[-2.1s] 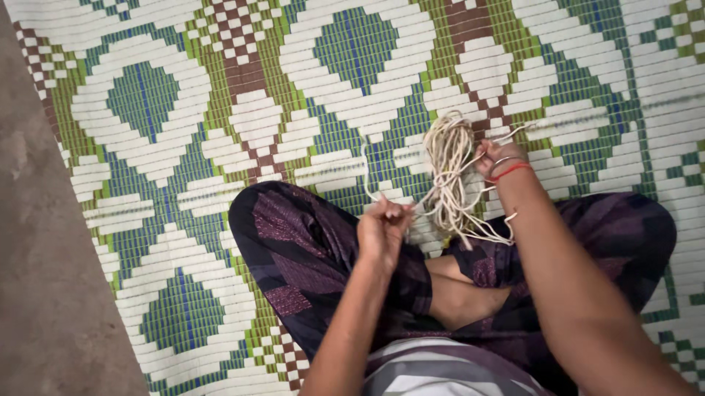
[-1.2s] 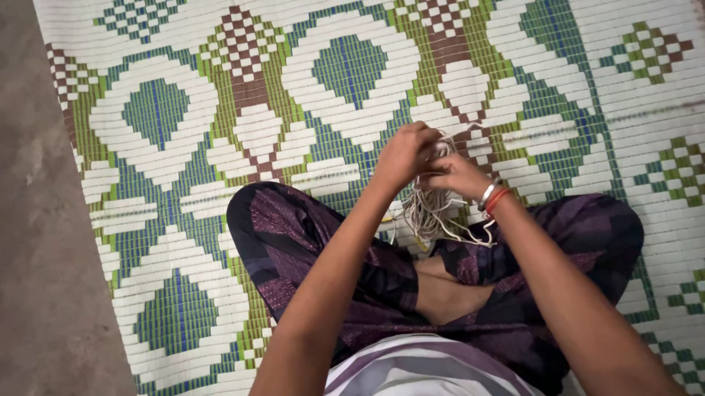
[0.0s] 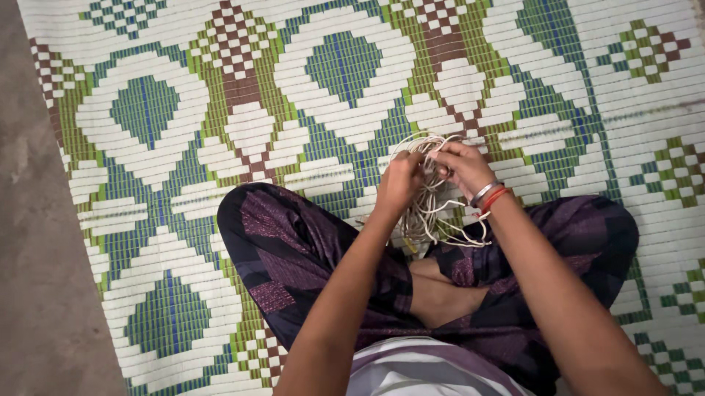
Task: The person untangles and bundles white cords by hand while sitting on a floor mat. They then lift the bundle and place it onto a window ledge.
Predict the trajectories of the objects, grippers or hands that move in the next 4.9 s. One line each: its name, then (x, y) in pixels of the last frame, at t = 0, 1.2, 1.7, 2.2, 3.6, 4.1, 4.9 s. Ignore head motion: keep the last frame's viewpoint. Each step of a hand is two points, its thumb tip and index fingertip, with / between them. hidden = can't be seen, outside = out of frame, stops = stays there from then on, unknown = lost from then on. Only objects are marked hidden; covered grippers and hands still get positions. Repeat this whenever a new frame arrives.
bundle of white cords: (427, 190) (420, 196) (419, 198) (420, 199) (441, 197) (416, 178) (425, 148)
left hand: (420, 168)/(421, 160) (407, 184)/(410, 177) (417, 189)/(423, 189) (406, 173)/(410, 161) (401, 220)/(407, 223) (372, 177)/(367, 183) (394, 141)/(398, 151)
right hand: (433, 154)/(435, 157) (423, 164)/(425, 158) (424, 167)/(430, 158) (420, 158)/(421, 151) (480, 145)/(474, 145) (469, 146)/(464, 149) (454, 106)/(453, 100)

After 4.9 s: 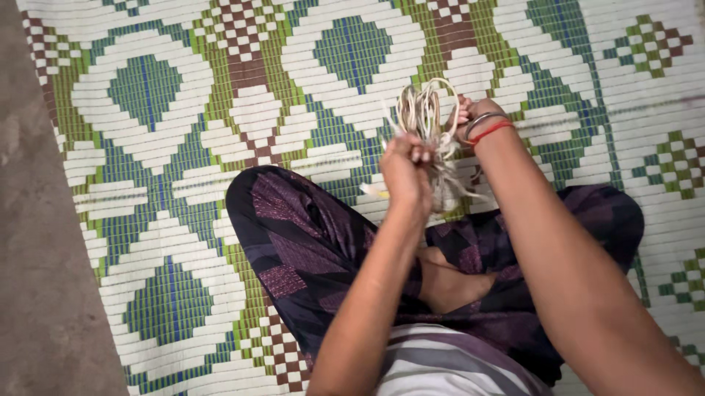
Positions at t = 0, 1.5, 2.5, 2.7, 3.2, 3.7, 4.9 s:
bundle of white cords: (435, 143) (445, 157) (460, 217) (467, 225) (480, 201) (468, 222) (430, 245)
left hand: (408, 133)/(413, 143) (396, 144)/(410, 148) (497, 153)/(508, 137) (455, 144)/(459, 139) (482, 197)/(478, 175) (487, 170)/(470, 168) (490, 158)/(495, 151)
right hand: (462, 103)/(462, 97) (584, 16)/(558, 25) (467, 148)/(466, 154) (474, 146)/(466, 159) (509, 142)/(500, 153) (503, 140)/(497, 141) (503, 144)/(489, 132)

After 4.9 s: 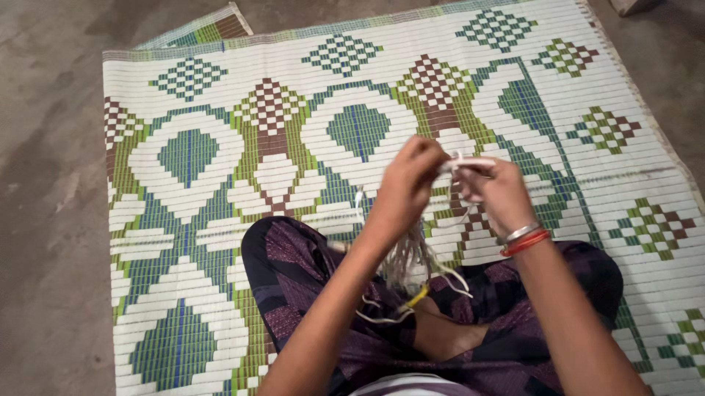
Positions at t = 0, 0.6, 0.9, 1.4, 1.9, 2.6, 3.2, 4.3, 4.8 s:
bundle of white cords: (412, 244) (439, 232) (443, 223) (438, 236) (435, 213) (460, 230) (446, 229) (520, 119) (516, 32)
left hand: (447, 166)/(450, 163) (451, 165)/(456, 158) (435, 188)/(440, 191) (452, 202)/(448, 201) (440, 167)/(448, 161) (433, 179)/(444, 183) (458, 173)/(459, 166) (429, 140)/(441, 181) outside/(380, 4)
right hand: (466, 172)/(455, 164) (438, 189)/(442, 200) (462, 171)/(456, 185) (455, 175)/(448, 180) (451, 161)/(452, 157) (487, 145)/(474, 154) (487, 145)/(477, 150) (581, 14)/(565, 31) outside

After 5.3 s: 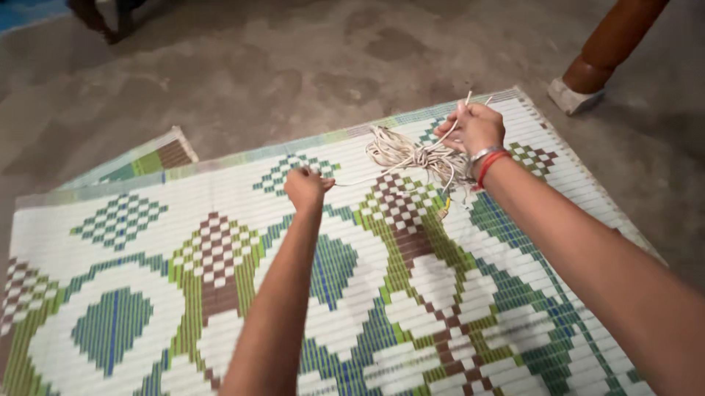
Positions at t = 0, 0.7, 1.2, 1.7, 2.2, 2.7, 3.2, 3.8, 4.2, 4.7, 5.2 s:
bundle of white cords: (420, 156) (383, 133) (214, 47) outside outside outside outside outside outside outside hidden
left hand: (315, 169)/(319, 174) (343, 138)/(359, 151) outside/(236, 17) outside outside outside outside outside outside outside unknown
right hand: (460, 103)/(451, 118) (431, 61)/(419, 83) unknown

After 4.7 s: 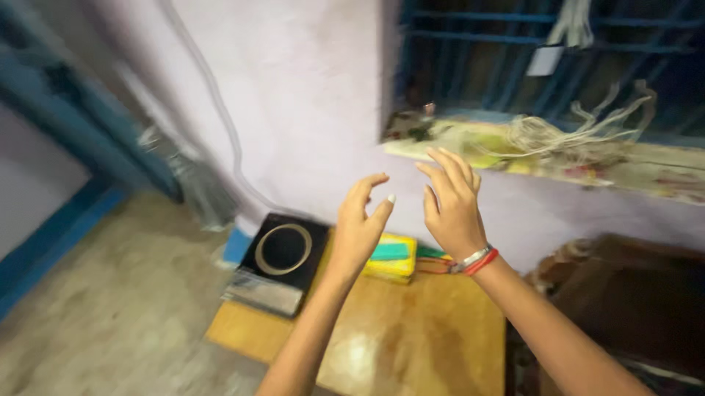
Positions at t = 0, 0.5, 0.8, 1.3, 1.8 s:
left hand: (390, 201)/(385, 179) (18, 301)/outside outside outside outside
right hand: (428, 190)/(420, 166) (45, 270)/outside outside outside outside

